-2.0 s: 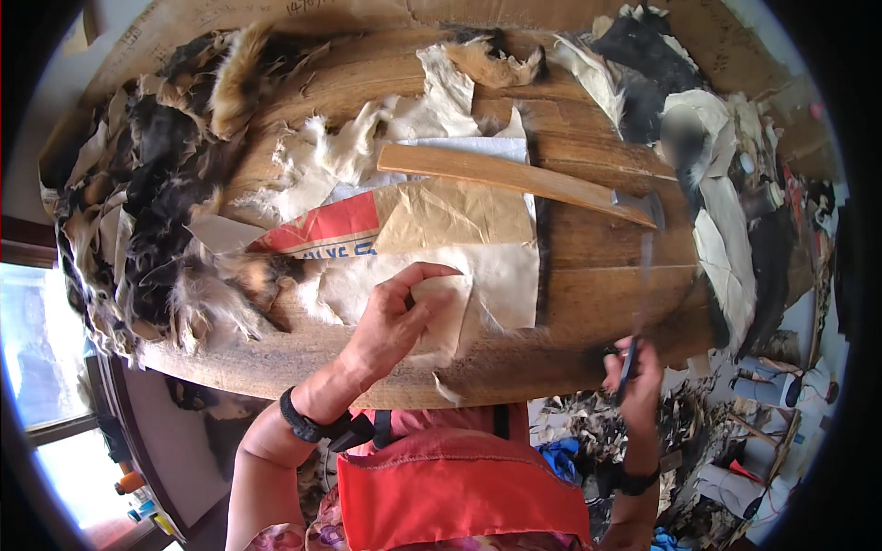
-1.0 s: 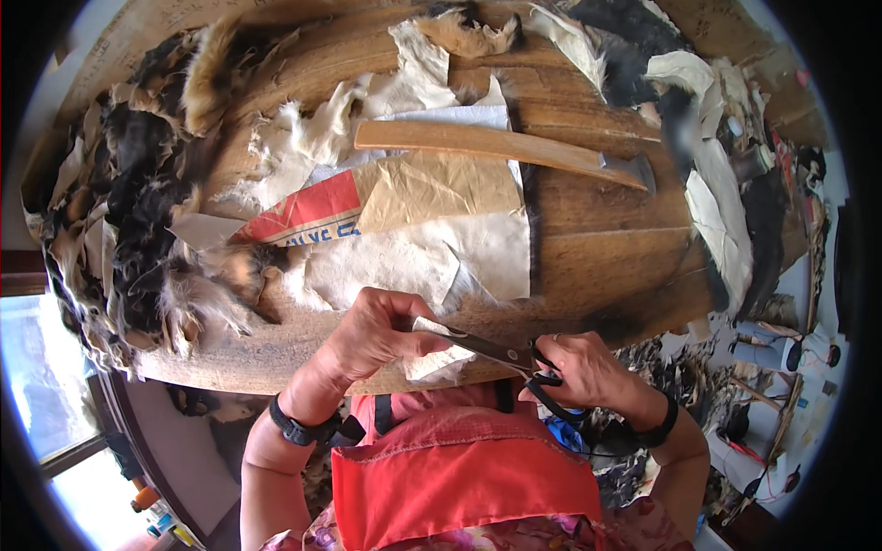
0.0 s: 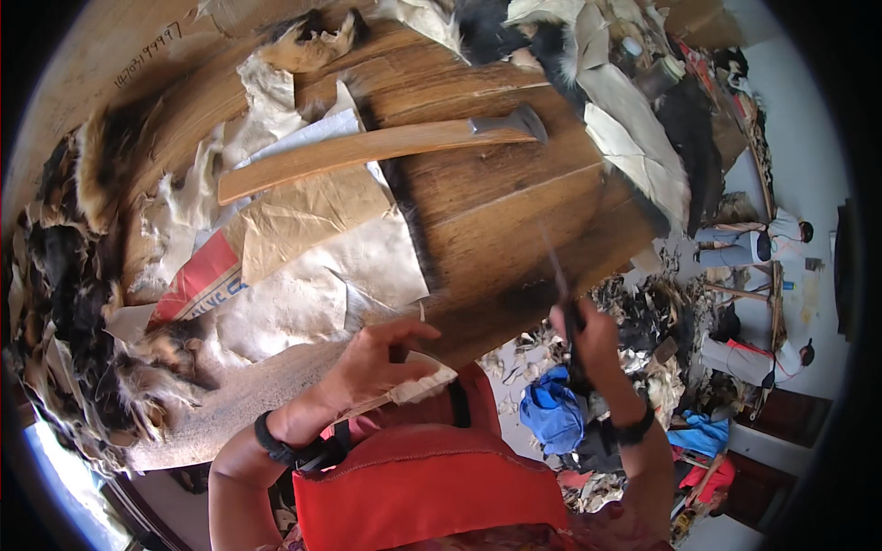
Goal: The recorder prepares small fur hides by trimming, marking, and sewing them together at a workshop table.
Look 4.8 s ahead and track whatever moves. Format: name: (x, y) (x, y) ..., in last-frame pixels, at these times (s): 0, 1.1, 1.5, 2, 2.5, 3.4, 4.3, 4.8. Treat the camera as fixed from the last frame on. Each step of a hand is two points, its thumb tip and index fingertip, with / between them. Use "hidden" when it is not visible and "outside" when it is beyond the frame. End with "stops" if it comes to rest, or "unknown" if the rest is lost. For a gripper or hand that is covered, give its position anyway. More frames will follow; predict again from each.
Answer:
black-handled scissors: (565, 293) (599, 198) stops
small cream hide piece: (420, 382) (372, 315) (385, 334) (380, 313) (373, 308) (387, 314) (374, 305) (379, 313)
left hand: (434, 369)/(429, 358) (348, 304)/(352, 315) (364, 315)/(361, 330) (362, 303)/(364, 314) (352, 316)/(335, 291) (370, 311)/(378, 286) (355, 303)/(362, 292) (361, 301)/(365, 292)
right hand: (553, 316)/(572, 318) (411, 298)/(395, 281) (419, 286)/(405, 272) (398, 317)/(398, 294) (400, 313)/(399, 295) (395, 317)/(396, 291) (388, 302)/(391, 293) (664, 270)/(663, 274)

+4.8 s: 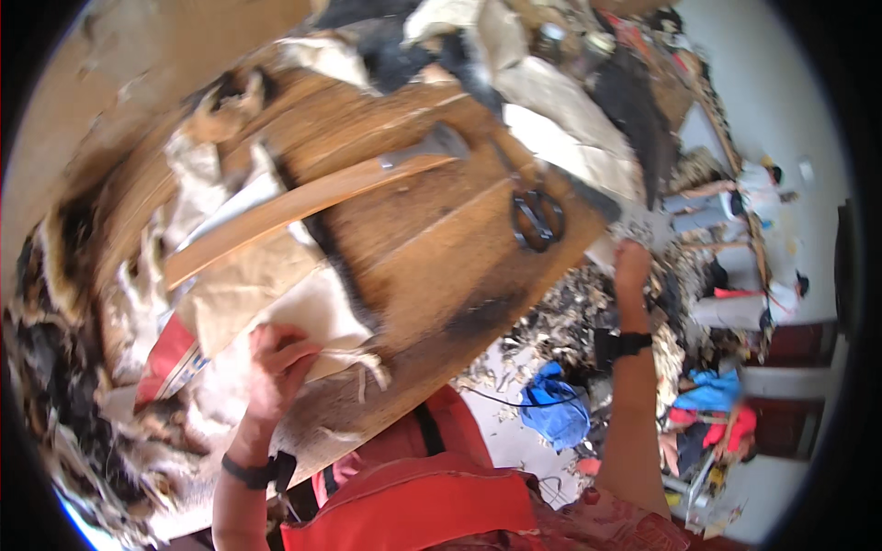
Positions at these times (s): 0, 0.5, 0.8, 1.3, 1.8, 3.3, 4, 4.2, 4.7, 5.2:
small cream hide piece: (335, 364) (342, 357) (345, 356) (336, 358) (343, 352) (334, 352) (301, 370) (301, 373) (324, 364) (341, 357)
needle with white thread: hidden (463, 290) (463, 291) (467, 297) (465, 294) (467, 292) (420, 317) (409, 323) (384, 335) (444, 302)
right hand: (624, 252)/(624, 255) (355, 335)/(340, 333) (356, 328)/(341, 324) (348, 346)/(333, 326) (357, 320)/(342, 318) (348, 347)/(335, 332) (363, 402)/(357, 387) (360, 409)/(354, 396) (367, 435)/(357, 427) (355, 337)/(340, 327)

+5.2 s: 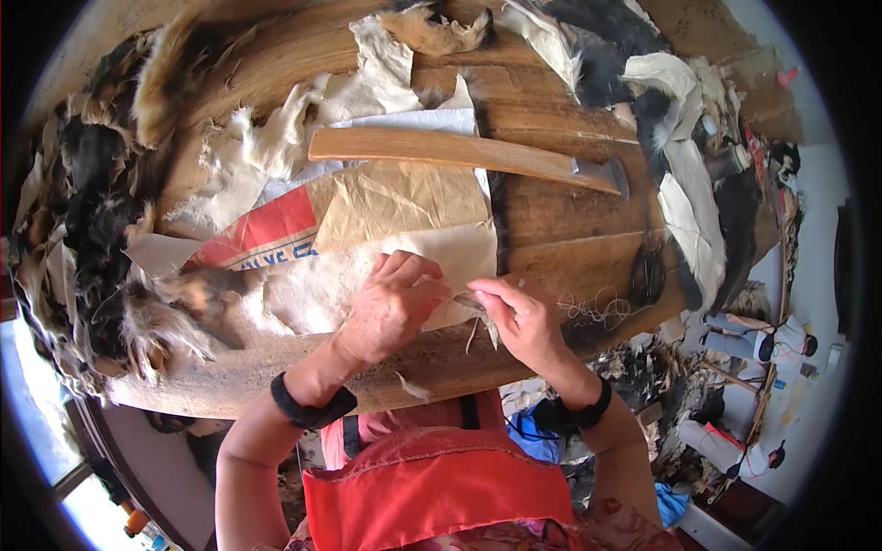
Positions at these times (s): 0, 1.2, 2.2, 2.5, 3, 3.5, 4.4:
small cream hide piece: (453, 313) (439, 313) (433, 313) (453, 308) (455, 313) stops
needle with white thread: (582, 307) (583, 310) (581, 309) (491, 295) (605, 365) (509, 291) (596, 374)
right hand: (482, 301)/(476, 285) (455, 307)/(453, 301) (450, 305)/(448, 302) (437, 401)/(430, 401) (781, 415)/(785, 401) (533, 291)/(541, 289) (779, 402)/(785, 399)

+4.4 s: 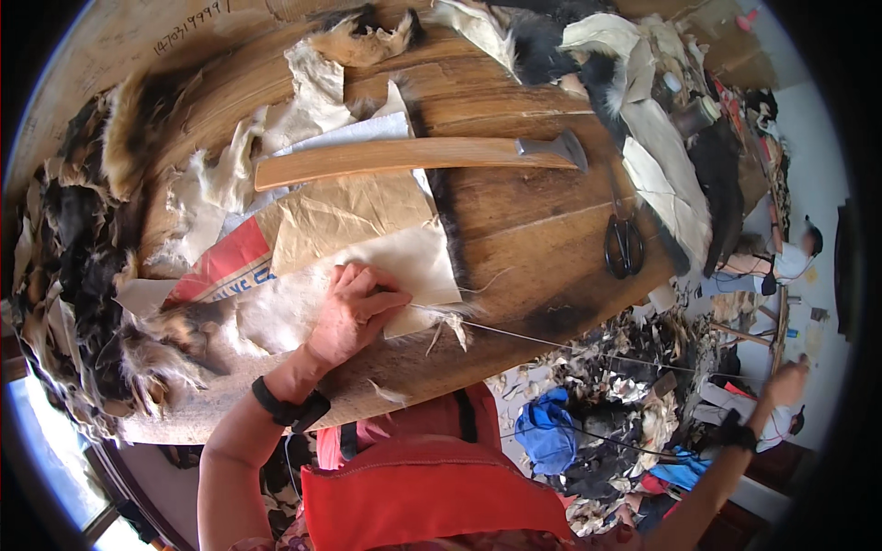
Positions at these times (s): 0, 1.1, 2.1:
needle with white thread: (593, 353) (463, 336) (414, 360)
right hand: (788, 352)/(794, 348) (464, 362)/(465, 355) (414, 325)/(411, 321)

